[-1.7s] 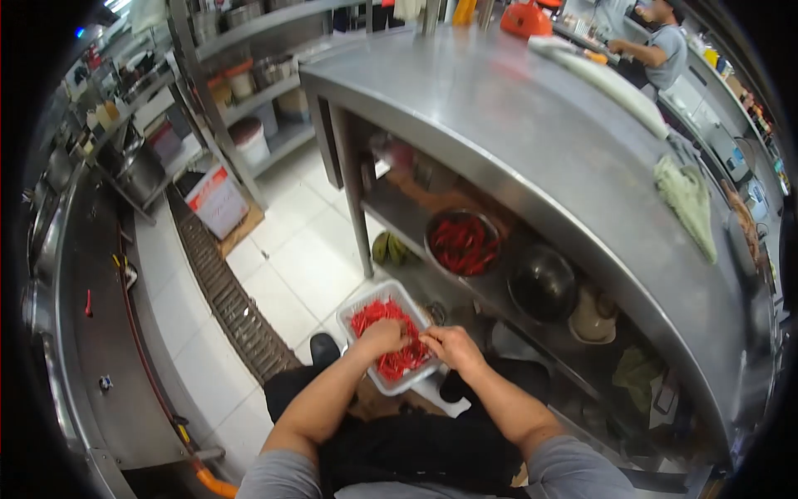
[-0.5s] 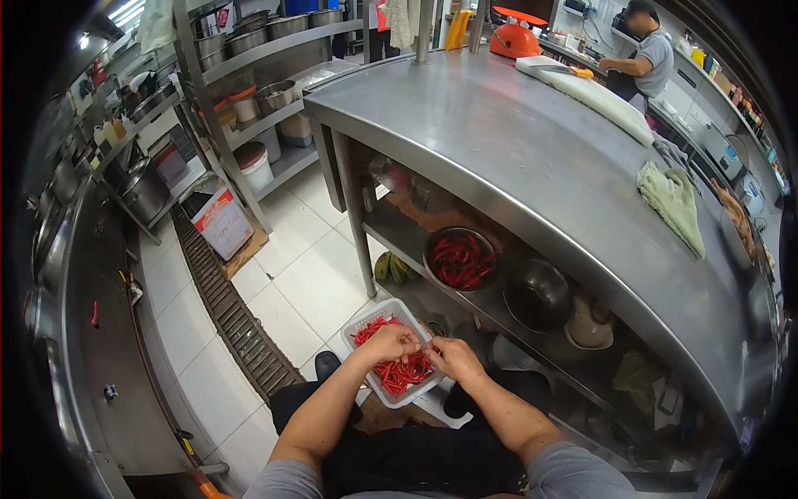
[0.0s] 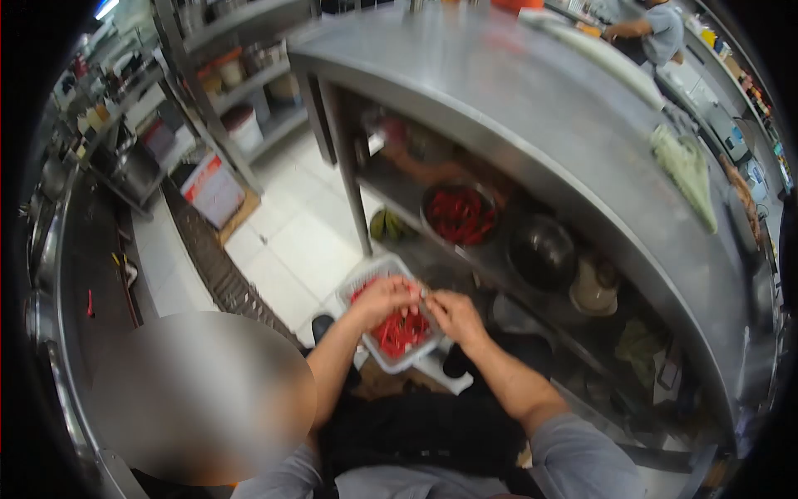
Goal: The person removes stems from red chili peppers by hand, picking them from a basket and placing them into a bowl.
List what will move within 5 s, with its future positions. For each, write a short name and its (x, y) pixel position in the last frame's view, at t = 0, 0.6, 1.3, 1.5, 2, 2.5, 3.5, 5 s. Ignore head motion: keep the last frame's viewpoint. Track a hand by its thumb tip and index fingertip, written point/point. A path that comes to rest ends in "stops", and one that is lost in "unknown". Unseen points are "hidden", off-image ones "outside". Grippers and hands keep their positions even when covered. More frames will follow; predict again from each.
red chili pepper: hidden hidden (460, 214) (485, 196) (433, 253) (421, 291) (422, 296) hidden
left hand: (416, 292)/(418, 291) (399, 307)/(399, 292) (394, 293)/(396, 280) (393, 293)/(397, 279) (409, 277)/(414, 260) (411, 291)/(414, 288) (419, 291)/(417, 303) (405, 300)/(401, 287)
right hand: (431, 301)/(429, 296) (549, 263)/(552, 257) (459, 216)/(466, 208) (474, 182)/(480, 184) (450, 226)/(452, 232) (435, 285)/(434, 285) (433, 304)/(433, 300) (542, 248)/(546, 240)

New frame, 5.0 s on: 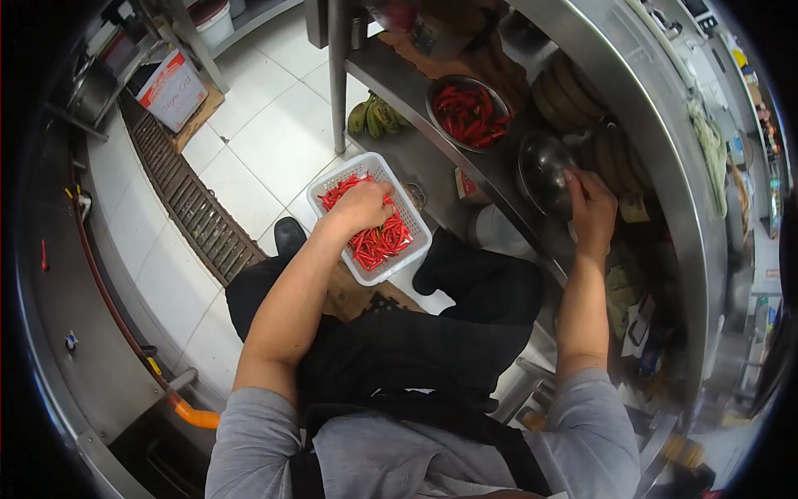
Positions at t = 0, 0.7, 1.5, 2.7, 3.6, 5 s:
red chili pepper: hidden (485, 96) (409, 203) (418, 184) (395, 216) hidden
left hand: (393, 204)/(389, 188) (385, 192)/(385, 178) (407, 206)/(406, 200) (410, 185)/(409, 185) (409, 201)/(404, 208) (378, 182)/(376, 178)
right hand: (566, 170)/(570, 163) (488, 82)/(491, 86) (426, 199)/(425, 200) (430, 196)/(426, 197) (417, 214)/(413, 211) (567, 196)/(568, 187)

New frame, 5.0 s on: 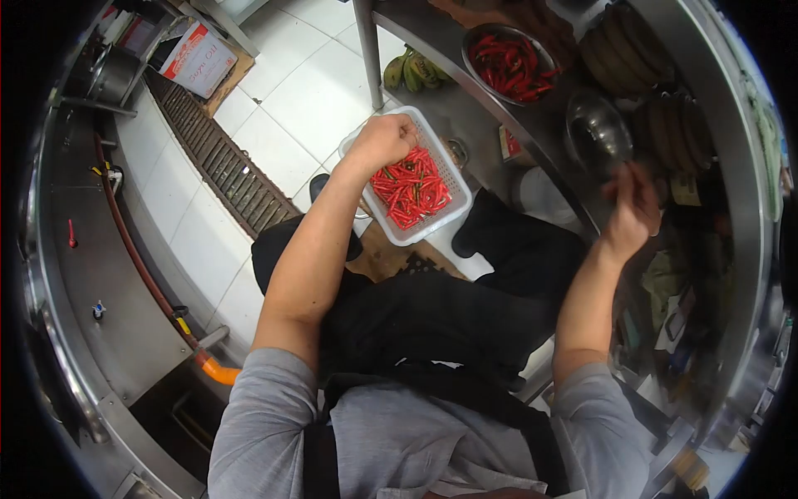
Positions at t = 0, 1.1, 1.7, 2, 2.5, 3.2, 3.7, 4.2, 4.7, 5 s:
red chili pepper: hidden (494, 48) (514, 64) (451, 130) (425, 140) (417, 136) (406, 144) hidden hidden hidden
red chili pepper: hidden hidden (541, 51) (463, 114) (452, 150) (447, 147) (454, 163) (445, 130) (442, 130) (433, 131)
left hand: (412, 136)/(411, 132) (403, 130)/(404, 125) (427, 132)/(426, 122) (445, 141)/(450, 125) (436, 152)/(436, 149) (438, 142)/(433, 148) (414, 144)/(403, 146) (446, 135)/(460, 141) (453, 135)/(464, 140) (443, 131)/(441, 142)
right hand: (620, 164)/(621, 154) (496, 47)/(494, 31) (534, 53)/(536, 51) (459, 119)/(464, 118) (452, 148)/(450, 144) (461, 151)/(455, 147) (456, 162)/(448, 155) (443, 159)/(435, 162) (448, 157)/(443, 158) (449, 161)/(443, 158)

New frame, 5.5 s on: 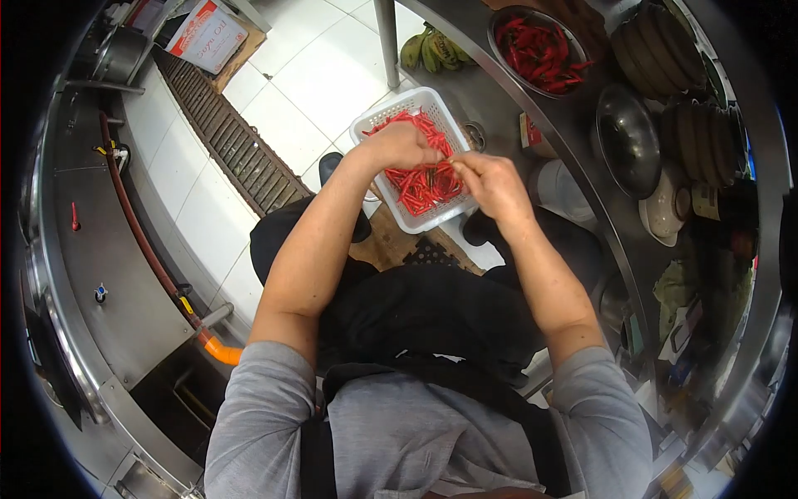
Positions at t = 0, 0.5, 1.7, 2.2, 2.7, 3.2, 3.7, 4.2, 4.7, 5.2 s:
red chili pepper: hidden hidden (572, 73) (460, 120) (475, 127) (473, 143) hidden hidden hidden hidden
red chili pepper: hidden hidden hidden hidden hidden hidden hidden (559, 43) (475, 102) (464, 123)
left hand: (439, 149)/(425, 152) (409, 99)/(408, 91) (425, 107)/(427, 97) (461, 124)/(465, 115) (471, 129)/(478, 120) (462, 145)/(473, 138) (421, 137)/(435, 119) (420, 131)/(433, 113) (459, 121)/(470, 116) (458, 133)/(459, 133)
right hand: (459, 163)/(454, 157) (658, 153)/(658, 139) (572, 60)/(571, 63) (479, 129)/(481, 122) (490, 130)/(482, 133) (526, 149)/(519, 145) (600, 74)/(601, 57) (570, 46)/(574, 46) (494, 112)/(492, 111) (469, 136)/(467, 139)

